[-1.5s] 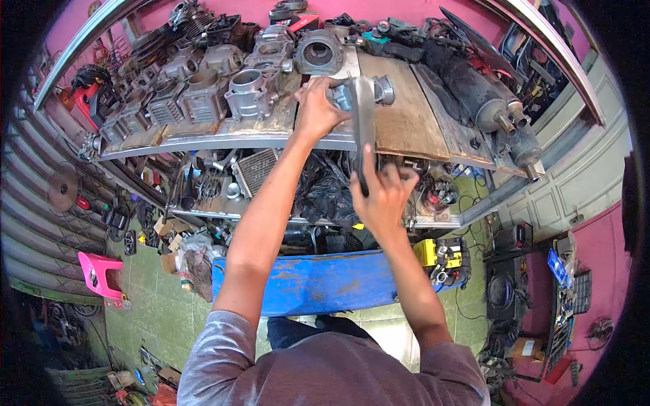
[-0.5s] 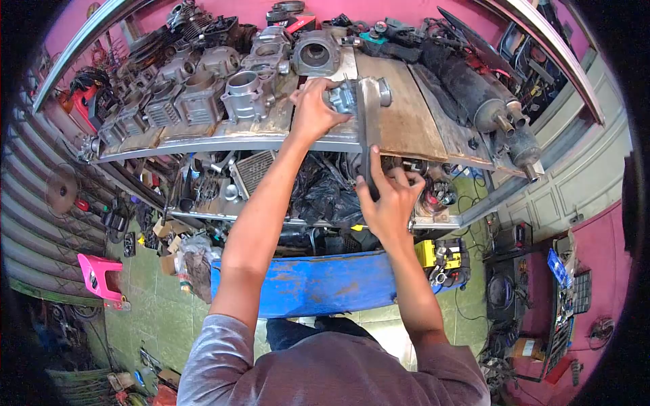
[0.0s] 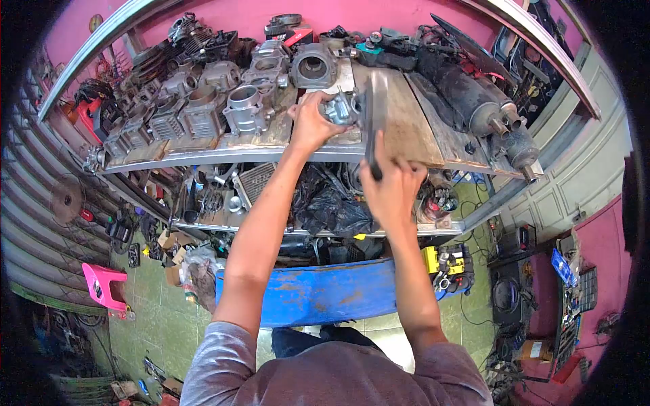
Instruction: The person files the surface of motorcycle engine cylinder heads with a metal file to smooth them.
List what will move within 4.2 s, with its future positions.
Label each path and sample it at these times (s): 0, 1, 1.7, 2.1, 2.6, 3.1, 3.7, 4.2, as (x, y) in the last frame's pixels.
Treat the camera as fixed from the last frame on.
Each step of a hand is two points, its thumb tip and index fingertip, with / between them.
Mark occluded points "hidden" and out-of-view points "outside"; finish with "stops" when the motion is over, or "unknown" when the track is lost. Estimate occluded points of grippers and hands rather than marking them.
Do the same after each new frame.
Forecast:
flat metal file: (375, 124) (403, 146) (401, 146) (344, 137) (340, 120) (350, 126) (375, 141) (379, 143)
grey metal throttle body: (343, 108) (356, 104) (354, 106) (356, 107) (358, 106) (351, 107) (343, 105) (346, 104)
left hand: (348, 130)/(330, 100) (353, 123)/(331, 92) (348, 125)/(331, 94) (336, 123)/(333, 102) (340, 123)/(332, 102) (348, 126)/(334, 102) stops
right hand: (366, 162)/(381, 129) (375, 176)/(396, 148) (376, 178)/(397, 148) (343, 170)/(349, 134) (342, 156)/(350, 120) (354, 153)/(364, 121) (369, 168)/(381, 137) (367, 166)/(382, 137)

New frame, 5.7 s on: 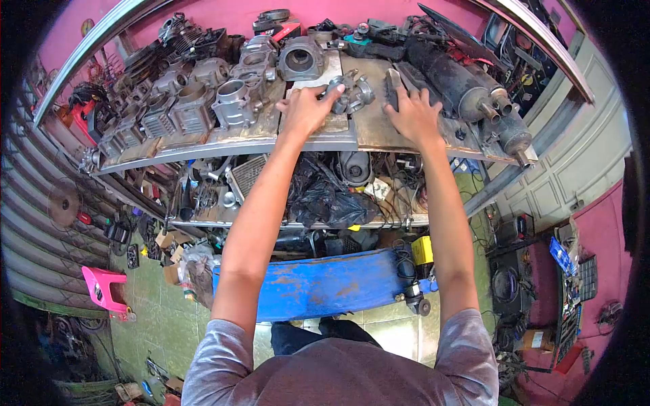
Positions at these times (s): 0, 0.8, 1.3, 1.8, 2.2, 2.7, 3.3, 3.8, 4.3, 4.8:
grey metal throttle body: (348, 94) (325, 89) (323, 89) (317, 92) (314, 87) (309, 82) (307, 77) (307, 74) stops
left hand: (342, 90)/(325, 89) (318, 109)/(312, 78) (311, 108)/(302, 80) (314, 108)/(294, 88) (290, 97)/(294, 86) (282, 90)/(295, 82) (277, 78)/(277, 79) (284, 78)/(292, 66) (280, 82)/(284, 67) (280, 69)/(286, 62)
right hand: (387, 108)/(402, 89) (338, 88)/(355, 75) (353, 85)/(350, 71) (323, 107)/(331, 79) (335, 90)/(333, 73) (335, 81)/(320, 69) (328, 68)/(318, 57) (328, 71)/(318, 57) (323, 71)/(314, 59) (321, 68)/(312, 56)

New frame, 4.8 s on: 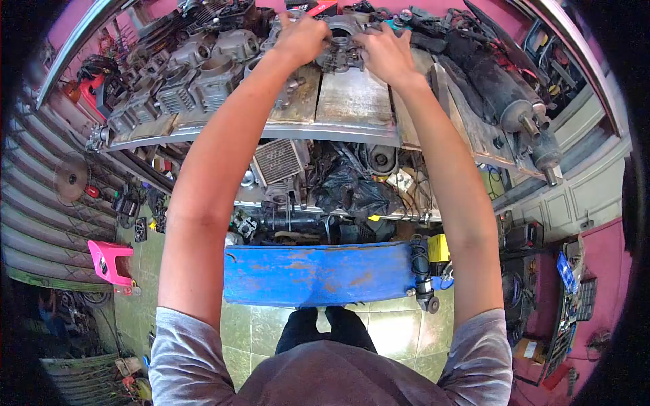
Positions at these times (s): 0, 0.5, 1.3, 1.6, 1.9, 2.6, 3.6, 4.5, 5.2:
flat metal file: (440, 89) (440, 89) (440, 89) (440, 89) (440, 89) (440, 89) (440, 89) (441, 88) (377, 81)
silver throttle body with black sensor: hidden (473, 290) (455, 270) (447, 273) (450, 276) (440, 231) (362, 92) (354, 79) (344, 79)
left hand: (319, 48)/(326, 41) (422, 119)/(431, 111) (450, 270)/(456, 262) (443, 276)/(454, 267) (446, 274)/(458, 268) (416, 231)/(441, 205) (343, 103)/(349, 69) (365, 106)/(339, 64) (357, 91)/(337, 63)
right hand: (366, 52)/(357, 38) (452, 126)/(449, 118) (450, 280)/(462, 269) (447, 281)/(459, 270) (449, 281)/(460, 270) (439, 245)/(440, 226) (382, 104)/(383, 79) (435, 104)/(451, 109) (380, 122)/(391, 95)

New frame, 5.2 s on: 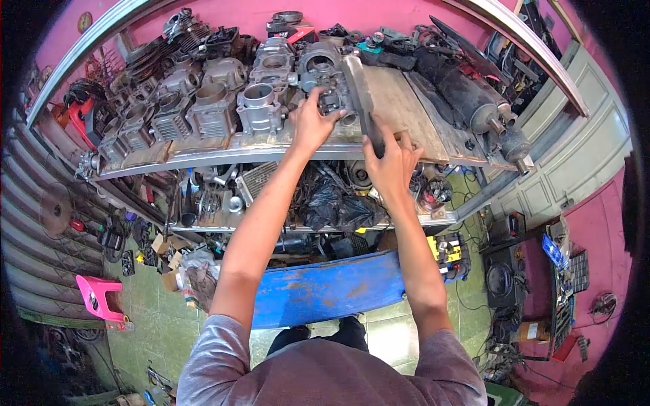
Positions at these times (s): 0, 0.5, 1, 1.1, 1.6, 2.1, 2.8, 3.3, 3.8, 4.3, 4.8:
flat metal file: (363, 104) (356, 102) (352, 103) (355, 102) (348, 101) (357, 105) (359, 101) (368, 121) (384, 117) (362, 116) (349, 129)
left hand: (342, 113)/(323, 88) (340, 113)/(320, 92) (343, 112)/(321, 91) (345, 111)/(321, 91) (339, 112)/(317, 91) (340, 112)/(313, 88) (340, 112)/(315, 88) (343, 109)/(317, 88) (331, 87)/(325, 100) (322, 115)/(318, 98) (321, 126)/(318, 110)
right hand: (368, 140)/(375, 115) (356, 139)/(363, 114) (353, 137)/(361, 113) (355, 134)/(362, 112) (353, 136)/(358, 113) (360, 141)/(365, 119) (356, 133)/(362, 109) (359, 157)/(372, 135) (379, 155)/(393, 143) (362, 155)/(377, 129) (339, 167)/(353, 139)

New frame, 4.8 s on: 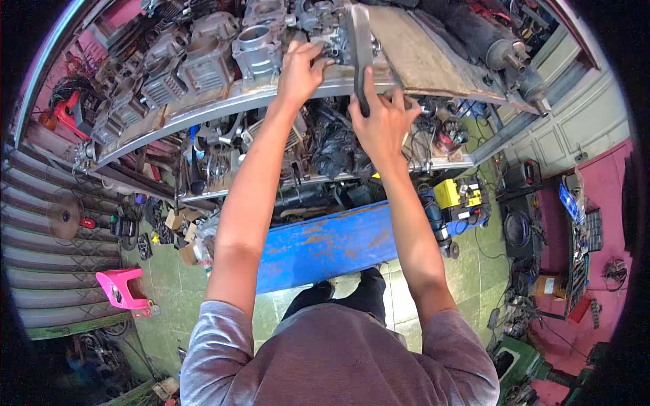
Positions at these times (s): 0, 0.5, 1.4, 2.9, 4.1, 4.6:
flat metal file: (362, 59) (355, 83) (371, 63) (364, 85) (400, 98) (361, 62)
silver throttle body with black sensor: (340, 45) (337, 46) (340, 46) (344, 45) (351, 37) (333, 50)
left hand: (328, 60)/(323, 44) (329, 61)/(327, 43) (325, 63)/(323, 44) (331, 63)/(323, 46) (342, 48)/(335, 35) (329, 58)/(320, 39)
right hand: (354, 100)/(368, 68) (341, 121)/(357, 95) (357, 99)/(377, 71) (355, 124)/(369, 98) (391, 138)/(404, 112) (363, 105)/(370, 73)

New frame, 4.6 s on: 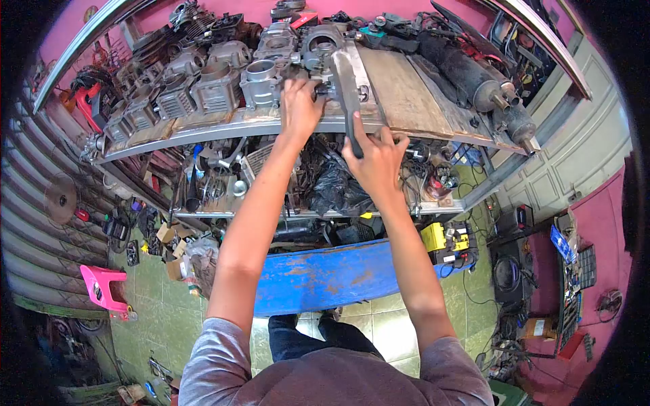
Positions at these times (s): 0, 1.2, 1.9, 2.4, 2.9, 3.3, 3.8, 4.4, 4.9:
flat metal file: (348, 101) (321, 94) (338, 111) (362, 104) (375, 116) (404, 79) (393, 85) (415, 103) (415, 103)
left hand: (324, 96)/(317, 78) (321, 99)/(314, 83) (320, 98)/(314, 82) (320, 99)/(314, 83) (321, 98)/(314, 83) (321, 98)/(313, 84) (321, 100)/(312, 84) (343, 99)/(319, 85) (333, 104)/(314, 77)
right hand: (347, 142)/(355, 112) (342, 123)/(347, 99) (347, 152)/(353, 121) (354, 141)/(366, 116) (370, 149)/(381, 127) (406, 101)/(424, 70) (406, 107)/(418, 82) (353, 101)/(350, 77) (351, 106)/(355, 79)

